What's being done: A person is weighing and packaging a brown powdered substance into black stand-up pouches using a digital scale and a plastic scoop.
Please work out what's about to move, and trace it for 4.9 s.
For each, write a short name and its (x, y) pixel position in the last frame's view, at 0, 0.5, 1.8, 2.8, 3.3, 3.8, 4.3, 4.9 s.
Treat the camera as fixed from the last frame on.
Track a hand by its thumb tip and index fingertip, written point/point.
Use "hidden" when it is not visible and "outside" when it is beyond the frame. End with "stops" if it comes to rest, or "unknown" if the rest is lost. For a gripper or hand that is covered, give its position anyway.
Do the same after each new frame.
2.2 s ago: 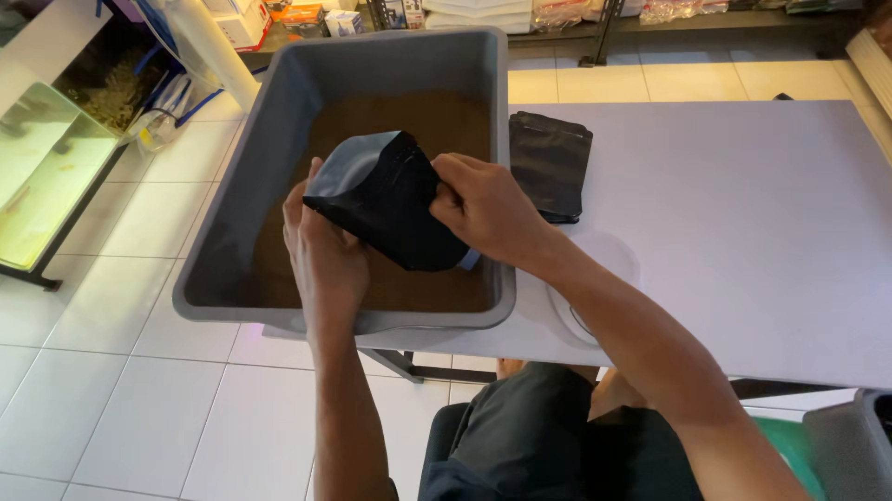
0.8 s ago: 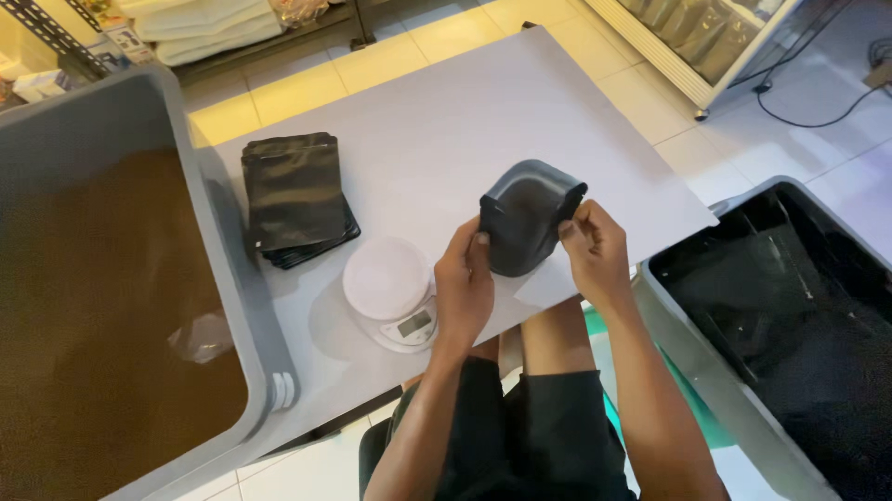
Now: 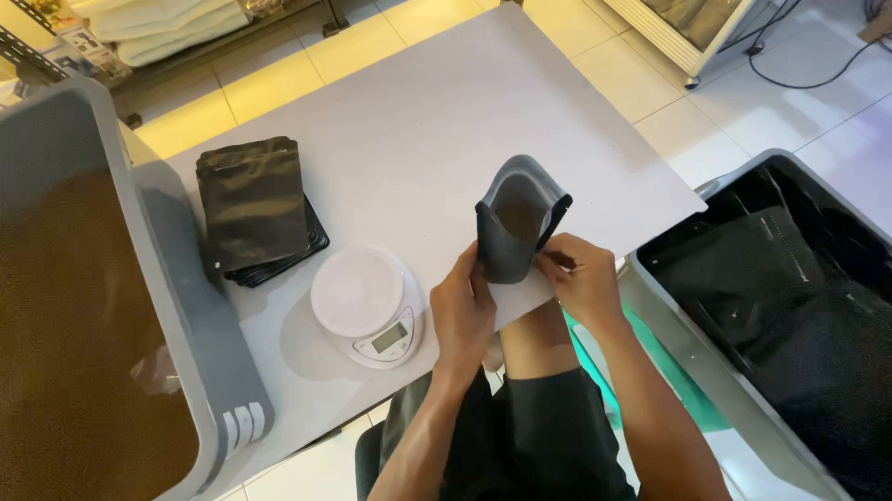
black stand-up pouch with powder: (519, 220) (451, 210) (354, 261) (354, 261) (312, 257) (225, 289) (208, 296) (206, 303)
left hand: (474, 269)/(481, 241) (392, 268)/(397, 241) (300, 341)/(289, 311) (295, 335)/(276, 310) (290, 309)/(284, 312) (235, 335)/(196, 313) (213, 343)/(201, 332) (220, 349)/(201, 320)
right hand: (539, 256)/(537, 250) (478, 244)/(470, 235) (415, 275)/(412, 255) (409, 283)/(402, 272) (375, 328)/(384, 253) (300, 341)/(282, 242) (281, 329)/(257, 209) (288, 340)/(271, 215)

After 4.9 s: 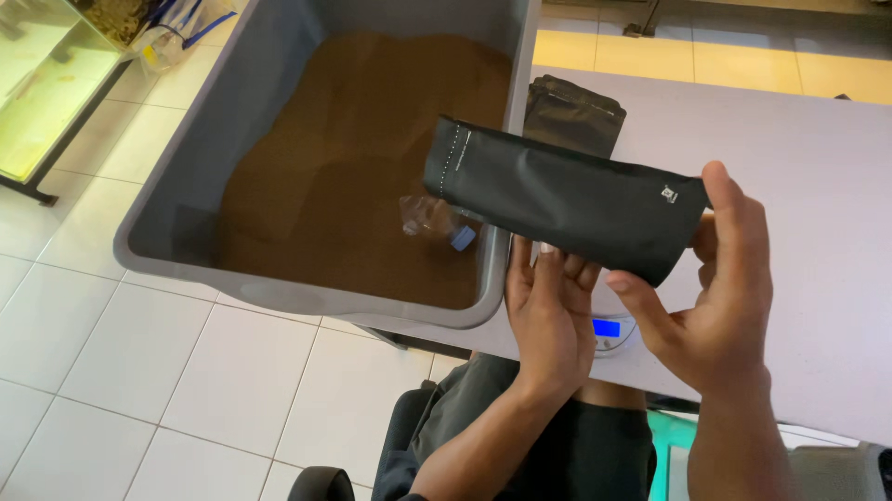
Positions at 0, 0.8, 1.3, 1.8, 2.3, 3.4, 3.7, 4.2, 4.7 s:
black stand-up pouch with powder: (562, 198) (652, 233) (644, 235) (644, 235) (644, 235) (615, 205) (597, 187) (568, 179) (557, 176)
left hand: (549, 240)/(549, 208) (579, 251)/(578, 208) (548, 251)/(552, 220) (536, 255)/(540, 226) (544, 256)/(542, 228) (561, 241)/(571, 243) (558, 232)/(564, 240) (557, 224)/(549, 185) (565, 224)/(551, 197)
right hand: (618, 275)/(718, 170) (608, 300)/(673, 234) (665, 279)/(693, 235) (677, 279)/(698, 241) (669, 282)/(681, 259) (702, 267)/(702, 260) (618, 287)/(731, 233) (616, 256)/(715, 148) (605, 243)/(696, 127)

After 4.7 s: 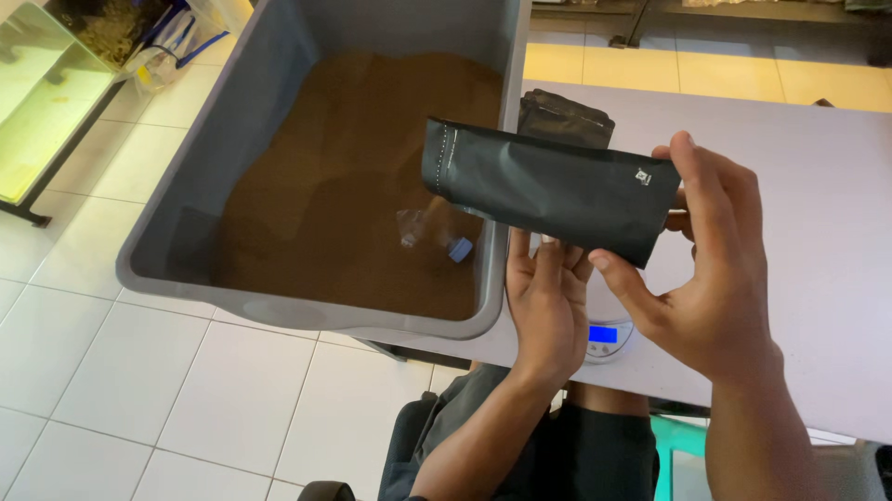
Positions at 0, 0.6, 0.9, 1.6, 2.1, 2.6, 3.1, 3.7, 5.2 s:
black stand-up pouch with powder: (551, 188) (556, 191) (608, 214) (633, 238) (633, 238) (633, 238) (633, 238) (633, 238) (566, 202)
left hand: (560, 234)/(545, 208) (531, 252)/(517, 222) (556, 249)/(564, 224) (520, 259)/(534, 237) (530, 265)/(537, 244) (537, 264)/(542, 243) (542, 266)/(543, 246) (551, 271)/(548, 244) (563, 253)/(543, 203)
right hand: (600, 251)/(681, 140) (598, 283)/(652, 217) (596, 295)/(654, 226) (668, 287)/(690, 253) (657, 293)/(682, 260) (657, 293)/(677, 263) (657, 293)/(670, 270) (659, 295)/(666, 275) (620, 280)/(710, 180)

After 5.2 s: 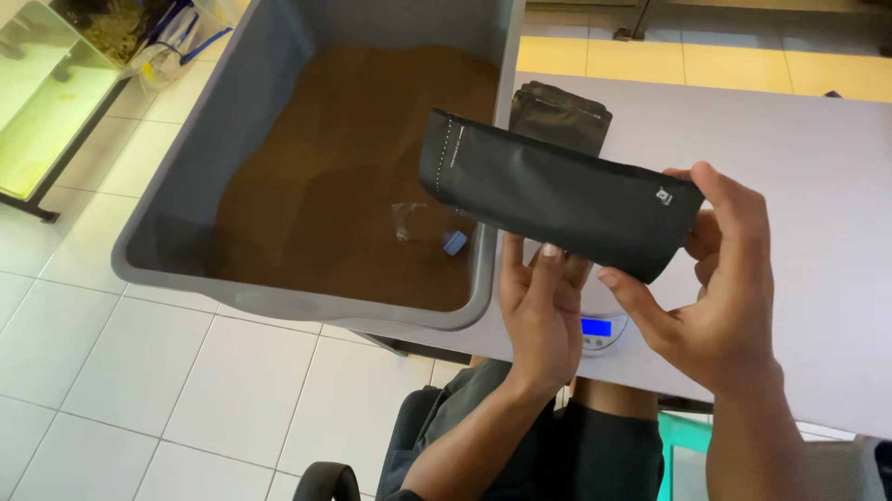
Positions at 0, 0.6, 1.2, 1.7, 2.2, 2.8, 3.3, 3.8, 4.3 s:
black stand-up pouch with powder: (557, 195) (550, 192) (598, 204) (632, 237) (628, 236) (628, 236) (666, 241) (792, 300) (785, 343)
left hand: (554, 246)/(535, 196) (556, 249)/(530, 197) (555, 245)/(560, 211) (560, 255)/(555, 219) (529, 258)/(533, 236) (547, 262)/(544, 233) (607, 244)/(614, 236) (741, 291)/(755, 284) (756, 287)/(775, 287)
right hand: (611, 273)/(700, 171) (602, 269)/(690, 163) (596, 293)/(652, 221) (609, 298)/(658, 239) (654, 284)/(683, 251) (657, 289)/(673, 262) (693, 274)/(697, 269) (817, 338)/(822, 334) (864, 351)/(861, 351)

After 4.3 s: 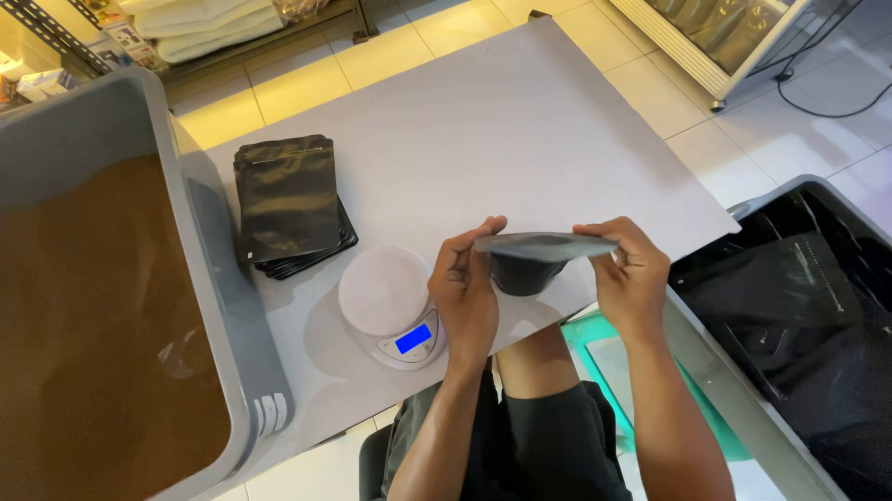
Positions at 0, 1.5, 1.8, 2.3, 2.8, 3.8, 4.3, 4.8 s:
black stand-up pouch with powder: (537, 259) (555, 266) (557, 271) (556, 269) (555, 272) (554, 276) (551, 275) (562, 269)
left hand: (478, 239)/(490, 230) (560, 246)/(557, 236) (561, 252)/(557, 240) (565, 245)/(543, 223) (544, 262)/(535, 255) (566, 255)/(556, 247) (531, 253)/(535, 238) (540, 265)/(532, 245)
right hand: (581, 233)/(577, 236) (560, 241)/(570, 243) (561, 246)/(574, 248) (571, 247)/(585, 250) (591, 244)/(600, 241) (561, 250)/(575, 248) (590, 250)/(589, 242) (553, 300)/(564, 257)

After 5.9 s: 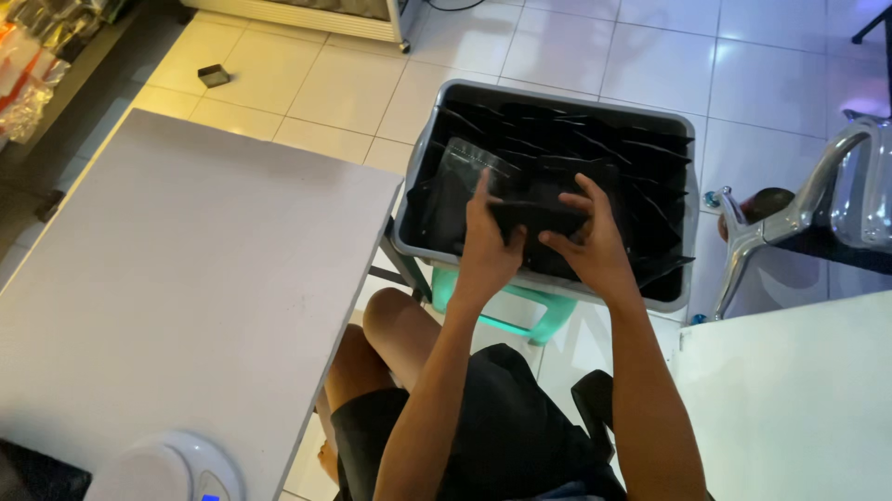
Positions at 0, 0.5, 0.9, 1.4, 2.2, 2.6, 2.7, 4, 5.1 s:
black stand-up pouch with powder: (539, 220) (545, 199) (545, 199) (545, 199) hidden hidden hidden hidden hidden
left hand: (517, 228)/(482, 171) (517, 206)/(475, 158) (516, 208)/(499, 178) (420, 228)/(406, 199) outside outside outside outside (98, 451)/(49, 437)
right hand: (541, 235)/(580, 180) (548, 219)/(570, 189) (549, 214)/(569, 182) (426, 241)/(418, 207) (67, 496)/outside outside outside (39, 463)/outside (88, 443)/(41, 447)

